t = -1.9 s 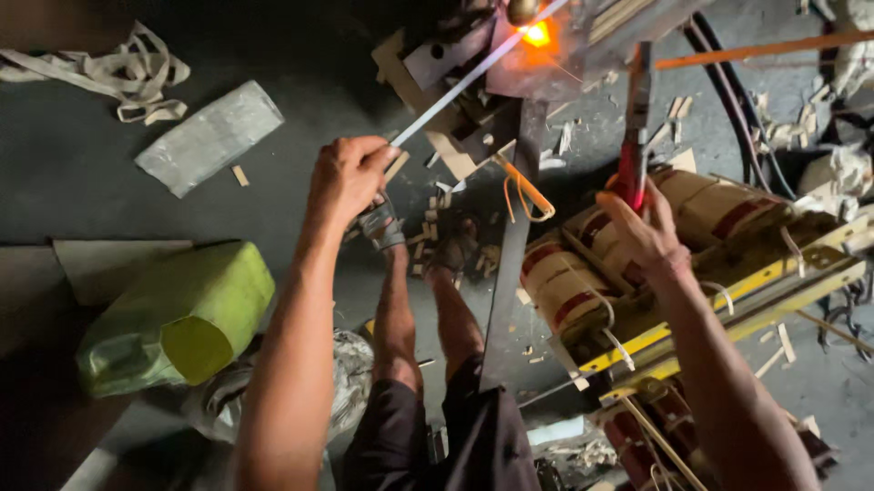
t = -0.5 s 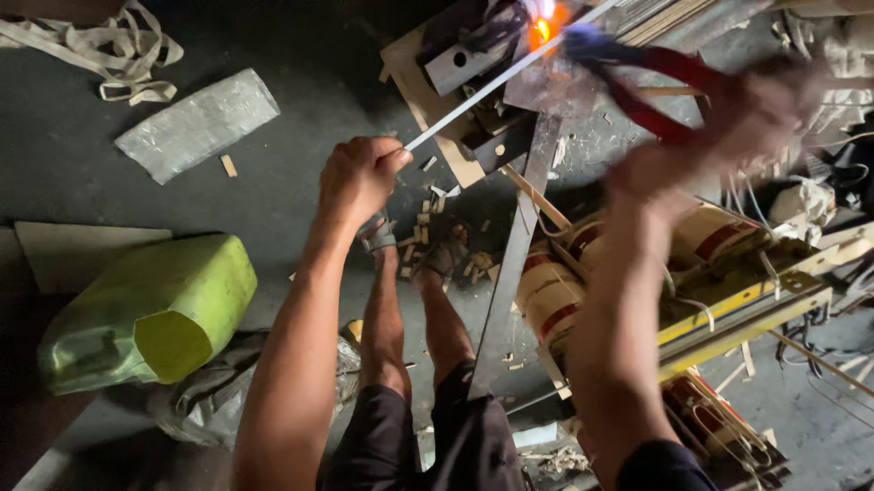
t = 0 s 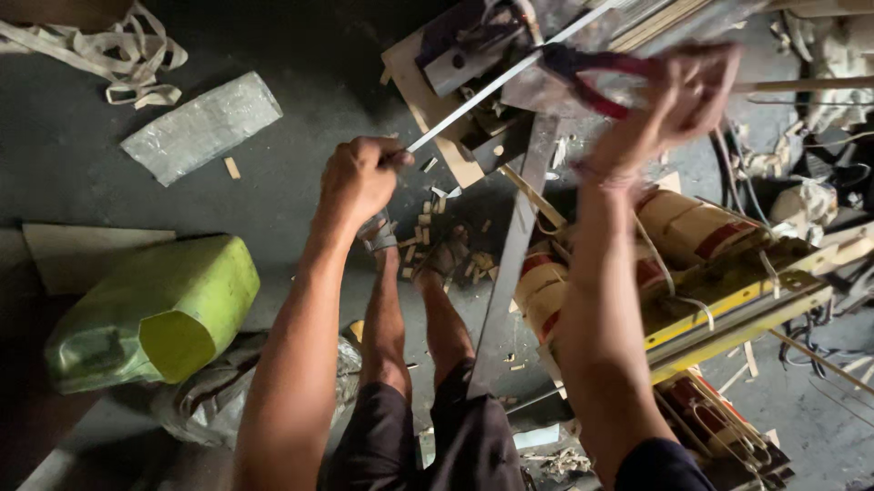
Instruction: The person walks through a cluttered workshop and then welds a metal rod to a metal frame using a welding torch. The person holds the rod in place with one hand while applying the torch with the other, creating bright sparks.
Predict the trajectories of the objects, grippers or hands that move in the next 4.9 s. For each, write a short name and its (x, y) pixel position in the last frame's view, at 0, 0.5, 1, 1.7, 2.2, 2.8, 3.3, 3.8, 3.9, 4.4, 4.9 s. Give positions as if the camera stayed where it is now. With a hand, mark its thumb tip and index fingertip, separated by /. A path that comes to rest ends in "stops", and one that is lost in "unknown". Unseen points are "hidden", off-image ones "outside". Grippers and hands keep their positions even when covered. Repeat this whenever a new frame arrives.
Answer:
red-handled pliers: (608, 76) (614, 67) (677, 103) (621, 132) (623, 120) (637, 102) (650, 94) (674, 88) (676, 86) stops
right hand: (706, 75)/(732, 42) (697, 50)/(684, 67) (791, 150)/(763, 128) (611, 189)/(630, 187) (610, 181)/(614, 175) (629, 149)/(625, 143) (641, 123)/(633, 137) (727, 80)/(665, 107) (729, 80)/(670, 105) (732, 81)/(667, 114) (731, 83)/(671, 112)

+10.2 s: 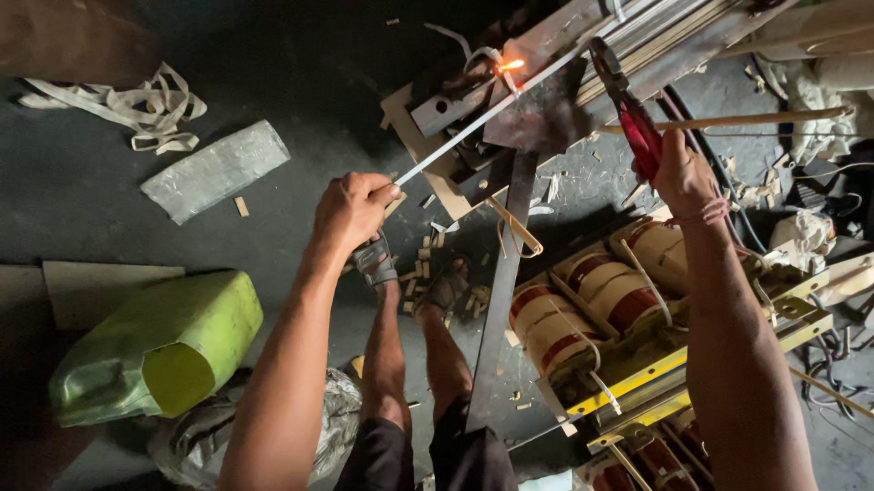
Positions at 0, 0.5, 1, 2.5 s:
red-handled pliers: (631, 112) (648, 101) (664, 93) (684, 88)
long thin silver metal rod: (489, 115) (507, 101) (522, 93) (534, 90)
left hand: (399, 186)/(399, 190) (408, 181)/(406, 184) (419, 177)/(410, 178) (427, 177)/(415, 188)
right hand: (662, 136)/(650, 143) (700, 118)/(657, 147) (694, 138)/(690, 136) (722, 125)/(707, 132)

